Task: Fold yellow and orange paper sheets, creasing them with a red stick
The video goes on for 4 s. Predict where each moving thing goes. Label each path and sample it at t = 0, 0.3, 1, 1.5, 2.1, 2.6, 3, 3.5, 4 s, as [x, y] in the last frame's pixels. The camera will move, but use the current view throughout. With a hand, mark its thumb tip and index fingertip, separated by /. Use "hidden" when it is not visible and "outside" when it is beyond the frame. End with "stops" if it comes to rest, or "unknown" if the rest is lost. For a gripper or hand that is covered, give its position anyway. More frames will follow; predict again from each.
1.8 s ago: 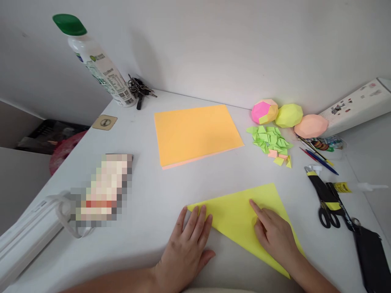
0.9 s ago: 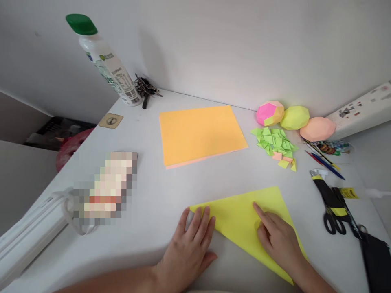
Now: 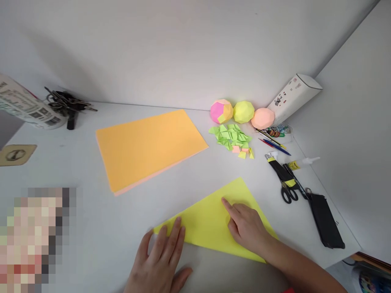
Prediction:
folded yellow paper sheet: [217, 224] [217, 224] [217, 224] [217, 224] [217, 224] [217, 224] [221, 226] [218, 228] [237, 218]
left hand: [193, 265]/[185, 230] [193, 264]/[185, 229] [195, 264]/[185, 228] [195, 263]/[186, 227] [170, 235]/[182, 228] [194, 215]/[195, 221] [202, 217]/[211, 208] [206, 228]/[213, 207] [207, 238]/[211, 207]
right hand: [234, 217]/[221, 199] [233, 218]/[221, 199] [234, 213]/[221, 195] [234, 213]/[221, 195] [231, 218]/[221, 199] [228, 220]/[220, 199] [228, 219]/[220, 198] [222, 220]/[218, 200] [216, 240]/[216, 213]

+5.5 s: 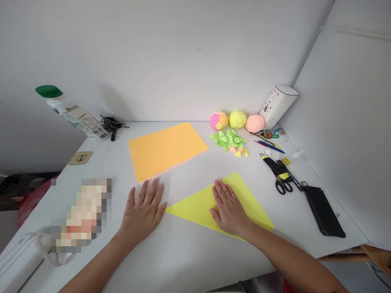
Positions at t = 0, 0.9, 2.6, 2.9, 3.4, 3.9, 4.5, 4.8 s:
folded yellow paper sheet: [211, 208] [211, 208] [211, 208] [211, 208] [211, 208] [217, 198] [201, 200] [201, 200]
thin red stick (pen refill): [261, 144] [261, 144] hidden [264, 135] [220, 182] [204, 208] [205, 224] [205, 225]
left hand: [166, 204]/[166, 184] [202, 204]/[208, 186] [194, 205]/[202, 187] [191, 205]/[199, 187] [189, 203]/[201, 198] [187, 193]/[196, 189] [191, 193]/[189, 176] [191, 193]/[189, 175]
right hand: [211, 209]/[212, 188] [194, 213]/[193, 192] [252, 145]/[255, 140] [262, 134]/[261, 133] [218, 180]/[213, 173] [203, 205]/[193, 204] [199, 224]/[195, 214] [199, 223]/[195, 214]

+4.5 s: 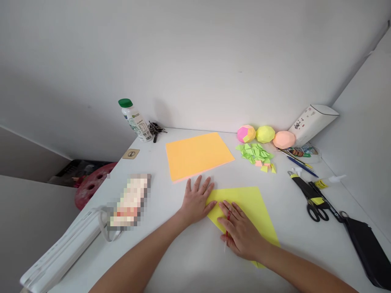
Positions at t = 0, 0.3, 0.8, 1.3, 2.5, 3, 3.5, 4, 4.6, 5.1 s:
thin red stick (pen refill): [227, 237] [226, 237] [230, 238] [240, 253] [244, 248] [263, 266] [260, 220] [251, 185] [252, 187] [242, 187]
right hand: [223, 235]/[219, 224] [223, 234]/[219, 223] [227, 241]/[221, 228] [236, 263]/[227, 245] [242, 270]/[232, 255] [260, 271]/[247, 269] [264, 217]/[255, 233] [240, 186]/[244, 188] [241, 187]/[245, 191] [241, 195]/[233, 189]

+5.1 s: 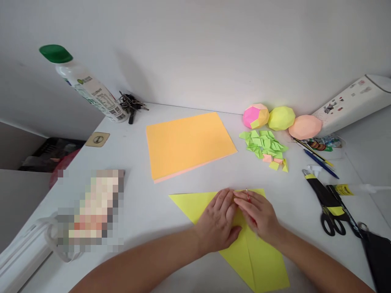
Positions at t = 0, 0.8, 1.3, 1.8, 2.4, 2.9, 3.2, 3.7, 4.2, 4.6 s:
thin red stick (pen refill): [247, 198] [243, 217] [243, 218] [267, 198] [257, 197] [256, 197] [256, 197] [256, 198] [257, 194] [261, 189]
left hand: [241, 228]/[239, 202] [210, 223]/[219, 202] [248, 261]/[234, 209] [250, 271]/[240, 208] [250, 268]/[240, 209] [250, 269]/[240, 209] [250, 268]/[240, 209] [249, 268]/[240, 209] [249, 268]/[240, 209] [247, 267]/[242, 217]
right hand: [244, 205]/[234, 197] [243, 213]/[233, 212] [240, 214]/[232, 210] [259, 188]/[245, 189] [245, 195]/[250, 199] [244, 194]/[248, 198] [244, 194]/[248, 198] [244, 195]/[248, 197] [245, 193]/[250, 195] [247, 187]/[252, 187]

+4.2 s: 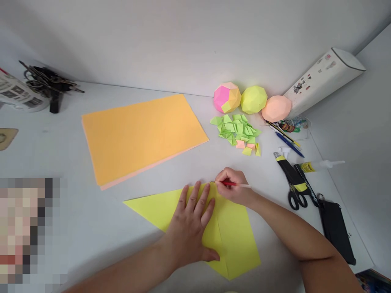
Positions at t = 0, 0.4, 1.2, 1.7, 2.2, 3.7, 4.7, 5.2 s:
thin red stick (pen refill): [230, 183] [235, 184] outside outside outside [256, 186] [260, 185] [260, 185]
black marker: [309, 186] [309, 186] [309, 186] [309, 186] [309, 186] [309, 186] [307, 181] outside
left hand: [223, 257]/[214, 200] [221, 256]/[217, 208] [225, 271]/[214, 207] unknown
right hand: [217, 183]/[222, 185] [218, 177]/[224, 177] [238, 291]/outside [237, 292]/outside [237, 291]/outside [255, 183]/[245, 179] [324, 200]/[315, 193] outside

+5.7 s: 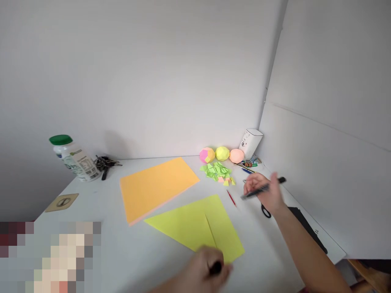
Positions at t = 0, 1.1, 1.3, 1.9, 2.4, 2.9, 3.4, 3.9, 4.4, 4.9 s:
black marker: [264, 188] [226, 151] [236, 158] [251, 232] [272, 254] [269, 258] [271, 258] stops
black marker cap: [215, 268] [201, 242] [198, 238] [220, 258] [231, 268] stops
yellow paper ball: [222, 154] [220, 154] [227, 160] [226, 239] [231, 241] stops
right hand: [276, 173]/[255, 185] [220, 154]/[222, 150] [224, 169]/[231, 155] [241, 257]/[239, 231] [250, 248]/[251, 252] [246, 251]/[248, 254] [247, 253]/[250, 255] [248, 250]/[251, 253] [249, 252]/[252, 255] [250, 247]/[253, 252]

